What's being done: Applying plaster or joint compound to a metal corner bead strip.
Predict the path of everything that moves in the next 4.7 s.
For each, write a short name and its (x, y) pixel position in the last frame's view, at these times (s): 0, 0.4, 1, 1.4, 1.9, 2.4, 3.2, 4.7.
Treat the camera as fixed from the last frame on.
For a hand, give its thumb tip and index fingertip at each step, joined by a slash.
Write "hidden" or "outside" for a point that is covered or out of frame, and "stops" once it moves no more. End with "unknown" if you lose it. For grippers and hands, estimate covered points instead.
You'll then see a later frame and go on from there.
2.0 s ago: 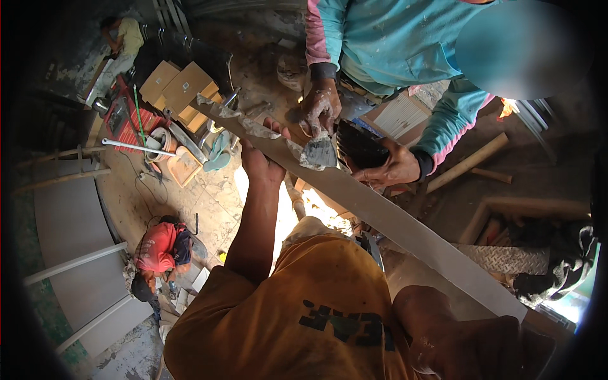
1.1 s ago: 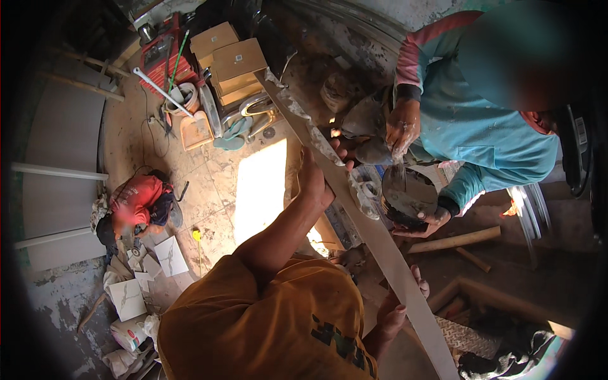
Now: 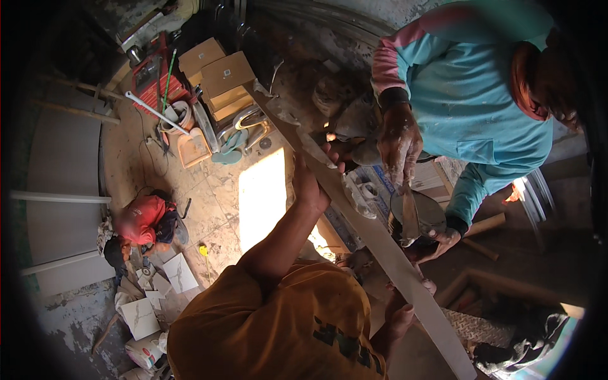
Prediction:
long narrow grey strip with plaster: (367, 226) (377, 246) (384, 260) (386, 256) (381, 249) (382, 249) (373, 234) (374, 231)
left hand: (299, 148)/(318, 145) (296, 145)/(314, 141) (292, 140)/(313, 139) (290, 141)/(312, 139) (291, 141)/(314, 139) (288, 141)/(309, 136) (293, 146)/(313, 139) (296, 147)/(312, 139)
right hand: (413, 309)/(424, 276) (400, 309)/(420, 276) (396, 307)/(415, 275) (399, 306)/(417, 272) (400, 306)/(419, 272) (403, 305)/(420, 271) (408, 307)/(425, 272) (409, 303)/(425, 270)

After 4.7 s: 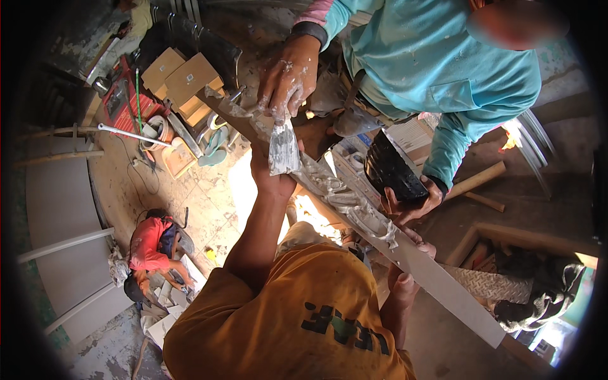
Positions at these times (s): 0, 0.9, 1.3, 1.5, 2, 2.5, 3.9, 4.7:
long narrow grey strip with plaster: (353, 209) (350, 209) (348, 207) (349, 207) (354, 214) (381, 251) (388, 229) (380, 232)
left hand: (260, 137)/(274, 125) (261, 135)/(277, 125) (256, 138)/(280, 126) (253, 137)/(281, 126) (256, 132)/(280, 125) (255, 125)/(270, 117) (257, 115)/(273, 110) (247, 118)/(259, 110)
right hand: (405, 281)/(419, 242) (405, 281)/(421, 243) (405, 281)/(421, 242) (406, 280)/(421, 242) (401, 282)/(418, 243) (386, 270)/(403, 233) (402, 256)/(416, 210) (391, 251)/(396, 207)

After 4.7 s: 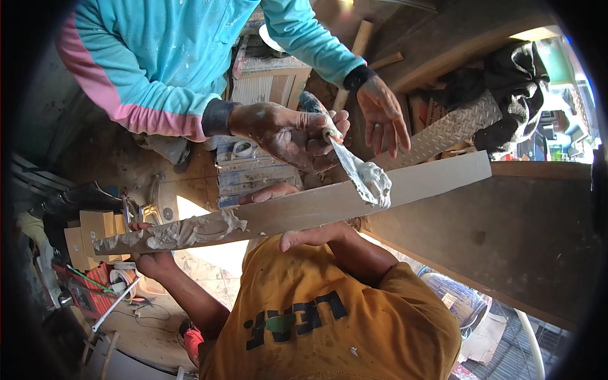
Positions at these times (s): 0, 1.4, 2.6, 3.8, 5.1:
long narrow grey strip with plaster: (285, 215) (301, 186) (297, 164) (283, 182) (304, 188)
left hand: (132, 239)/(132, 224) (120, 245)/(118, 229) (123, 254)/(127, 237) (130, 263)/(134, 249) (136, 271)/(139, 255)
right hand: (283, 248)/(259, 201) (378, 202)/(341, 139) unknown

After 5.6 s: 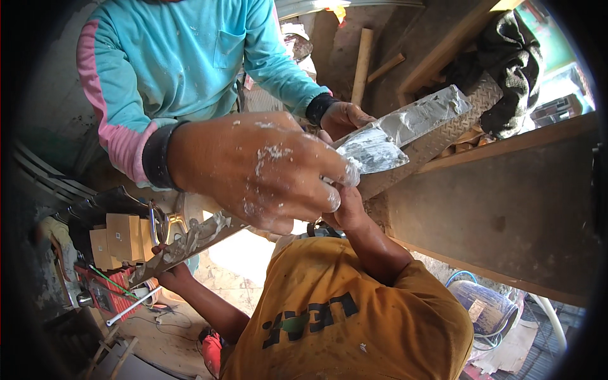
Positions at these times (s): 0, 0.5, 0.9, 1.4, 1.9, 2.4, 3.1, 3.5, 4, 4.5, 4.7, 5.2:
long narrow grey strip with plaster: (290, 185) (292, 179) (285, 186) (279, 187) (280, 187) (279, 190) (275, 192) (266, 201) (263, 203) (266, 204) (267, 190) (260, 166)
right hand: (348, 177)/(319, 144) (299, 177)/(306, 139) (346, 180)/(316, 132) (339, 175)/(306, 132) (339, 175)/(305, 134) (337, 178)/(295, 146) (354, 174)/(323, 132) (359, 171)/(328, 134) (360, 171)/(329, 133) (359, 172)/(329, 138) (351, 162)/(322, 135) (328, 148)/(283, 142)

